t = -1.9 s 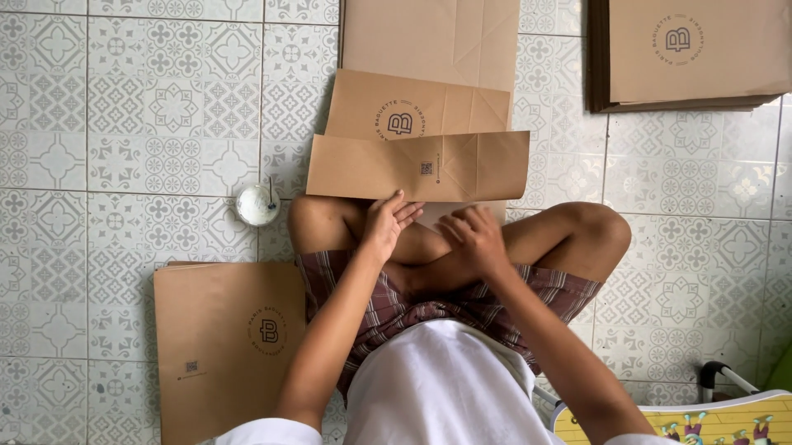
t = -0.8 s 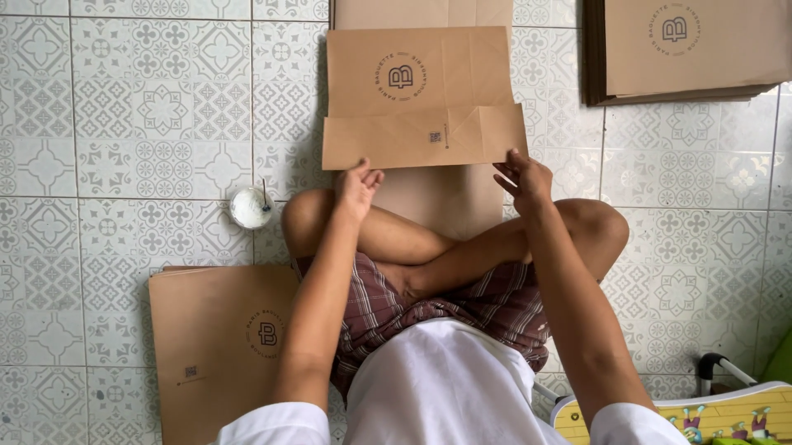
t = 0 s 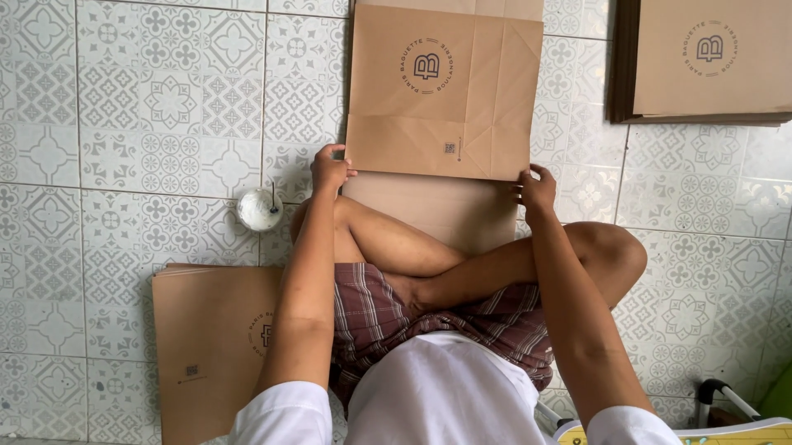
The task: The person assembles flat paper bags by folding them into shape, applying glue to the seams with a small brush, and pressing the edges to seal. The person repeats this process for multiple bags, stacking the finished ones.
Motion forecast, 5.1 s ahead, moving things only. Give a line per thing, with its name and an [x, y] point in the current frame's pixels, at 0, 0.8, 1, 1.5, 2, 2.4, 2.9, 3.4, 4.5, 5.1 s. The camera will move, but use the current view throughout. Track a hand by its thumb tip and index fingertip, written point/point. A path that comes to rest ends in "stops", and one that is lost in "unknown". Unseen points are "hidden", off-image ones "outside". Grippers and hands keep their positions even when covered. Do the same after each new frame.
brown paper bag with logo: [443, 94] [441, 93] [435, 97] [433, 102] [426, 118] [427, 125] stops
small plastic cup of white glue: [260, 209] [260, 209] [260, 209] [260, 209] [260, 209] [252, 209] [270, 193] [317, 196] [417, 237] [422, 256]
small blue-tipped glue brush: [273, 197] [273, 197] [273, 197] [273, 197] [273, 197] [273, 197] [273, 191] [318, 219] [399, 276] [410, 276]
left hand: [349, 160]/[345, 147] [328, 126]/[344, 137] [335, 146]/[332, 142] [395, 197]/[387, 176] [394, 191]/[383, 191] [236, 216]/[227, 209] [232, 204]/[236, 198] [272, 226]/[264, 194] [376, 277]/[367, 233] [385, 294]/[375, 242]
right hand: [526, 167]/[530, 166] [526, 161]/[527, 170] [517, 173]/[524, 165] [472, 218]/[467, 188] [471, 204]/[471, 197] [324, 182]/[332, 171] [264, 175]/[266, 173] [330, 229]/[326, 225] [419, 295]/[415, 297] [433, 297]/[427, 299]

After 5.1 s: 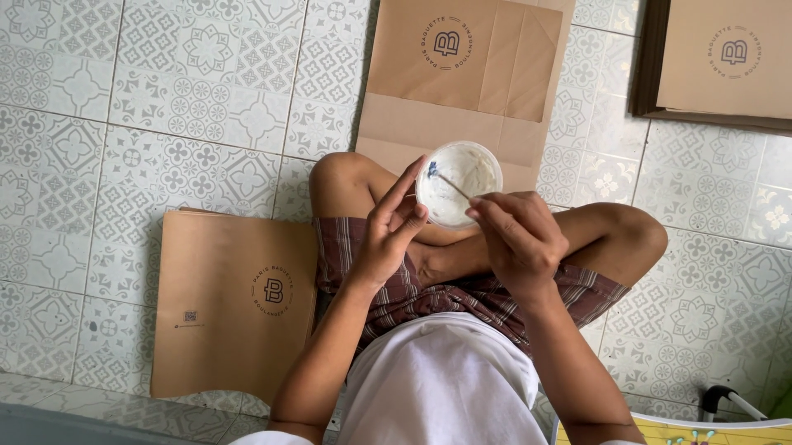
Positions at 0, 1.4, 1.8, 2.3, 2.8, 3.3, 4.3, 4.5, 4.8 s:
brown paper bag with logo: [458, 101] [458, 101] [458, 101] [464, 89] [482, 76] [502, 91] stops
small plastic cup of white glue: [459, 184] [279, 169] stops
small blue-tipped glue brush: [453, 185] [484, 163] [481, 163] [466, 154] [521, 124] [511, 134] [500, 138] stops
left hand: [424, 205]/[418, 157] [264, 180]/[251, 174] [327, 119]/[327, 103] [416, 159]/[417, 127] [472, 163]/[462, 131] [416, 119]/[401, 109] [421, 103]/[397, 108] [422, 99]/[399, 105] [433, 98]/[405, 99]
right hand: [478, 201]/[473, 199] [498, 177]/[494, 173] [497, 167]/[484, 174] [485, 153]/[476, 159] [542, 126]/[529, 138] [529, 138]/[517, 151] [516, 139]/[504, 151] stops

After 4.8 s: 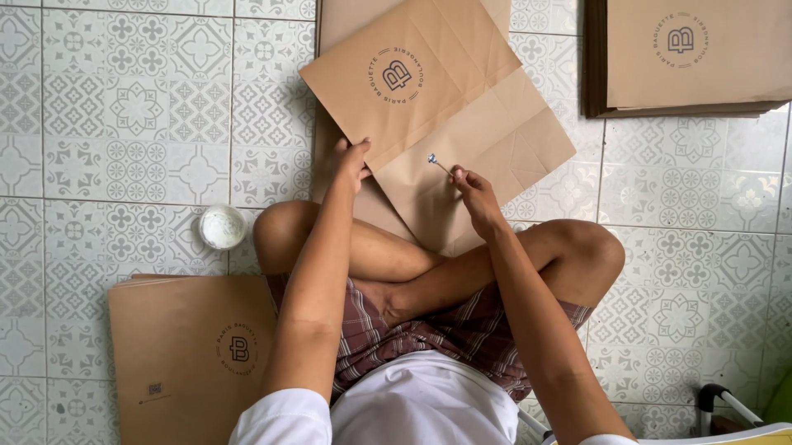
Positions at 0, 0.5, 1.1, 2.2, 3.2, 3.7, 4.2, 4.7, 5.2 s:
brown paper bag with logo: [439, 114] [417, 147] [346, 229] [350, 220] [342, 198] [346, 189] [349, 191] stops
small blue-tipped glue brush: [444, 167] [463, 192] [373, 283] [321, 309] [413, 179] [431, 153] [418, 167] [420, 168] [410, 177]
left hand: [370, 135]/[344, 137] [352, 159]/[324, 145] [298, 285]/[271, 271] [302, 273]/[306, 273] [291, 242]/[278, 226] [294, 244]/[282, 229] [296, 248]/[281, 231] [298, 250]/[285, 234] [298, 248]/[288, 235]
right hand: [456, 168]/[448, 181] [480, 198]/[472, 208] [393, 291]/[390, 290] [339, 319]/[338, 317] [431, 186]/[430, 187] [448, 161]/[447, 161] [435, 173]/[433, 173] [437, 177]/[434, 175] [427, 186]/[423, 185]

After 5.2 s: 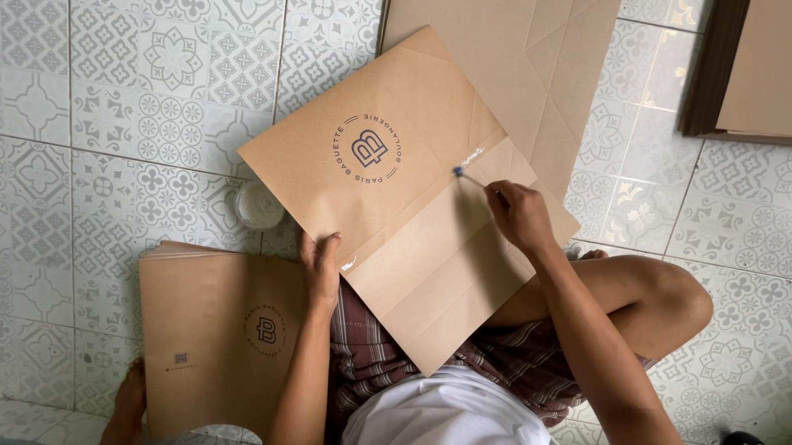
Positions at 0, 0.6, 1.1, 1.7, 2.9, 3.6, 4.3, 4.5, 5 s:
brown paper bag with logo: [411, 195] [408, 198] [409, 197] [409, 198] [408, 201] [411, 207] [414, 203] [435, 176] [494, 120]
small blue-tipped glue brush: [474, 180] [469, 179] [497, 156] [507, 145] [491, 159] [501, 155] [482, 168] [507, 148] [460, 176]
left hand: [340, 241]/[331, 224] [343, 237]/[332, 219] [340, 237]/[334, 228] [341, 237]/[336, 228] [341, 239]/[335, 227] [343, 238]/[335, 221] [337, 229]/[325, 208] [361, 197]/[348, 176] [415, 152]/[397, 143]
right hand: [491, 193]/[487, 192] [491, 189]/[486, 187] [514, 167]/[508, 165] [525, 159]/[522, 158] [504, 173]/[499, 170] [515, 170]/[511, 166] [500, 181]/[498, 177] [523, 162]/[521, 162] [477, 189]/[475, 181]

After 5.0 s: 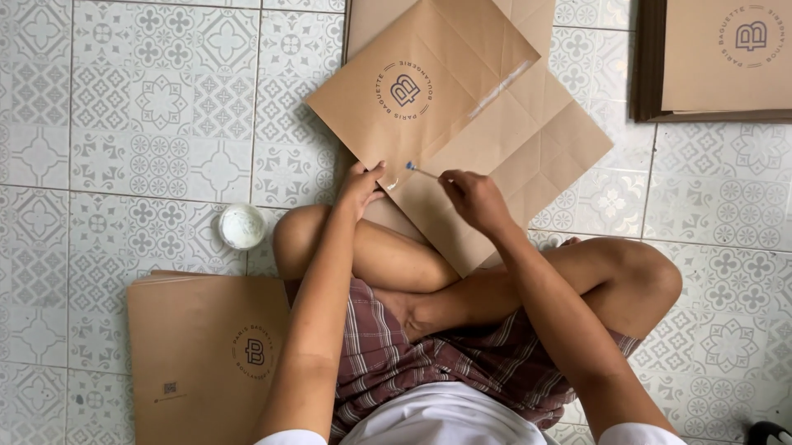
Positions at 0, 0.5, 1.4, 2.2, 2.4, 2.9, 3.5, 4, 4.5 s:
small blue-tipped glue brush: [427, 173] [425, 174] [444, 164] [425, 178] [430, 174] [446, 162] [423, 179] [444, 163] [461, 148]
left hand: [387, 160]/[372, 155] [394, 154]/[387, 154] stops
right hand: [445, 183]/[442, 176] [440, 186]/[438, 180] [455, 175]/[455, 175] [438, 190]/[435, 188] [443, 185]/[441, 182] [462, 172]/[458, 174] [440, 187]/[436, 186] [459, 172]/[455, 171] [477, 159]/[474, 158]

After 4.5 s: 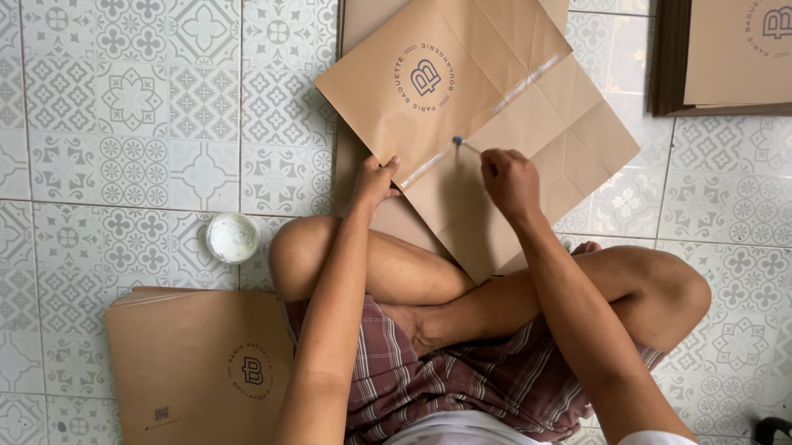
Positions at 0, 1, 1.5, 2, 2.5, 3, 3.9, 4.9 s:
small blue-tipped glue brush: [471, 148] [488, 130] [480, 141] [483, 138] [541, 109] [494, 131] [505, 122] [491, 129]
right hand: [489, 160]/[485, 159] [497, 146]/[495, 144] [491, 157]/[491, 158] [499, 147]/[497, 150] [561, 121]/[558, 120] [509, 145]/[502, 146] [523, 135]/[517, 133] [503, 150]/[502, 150]

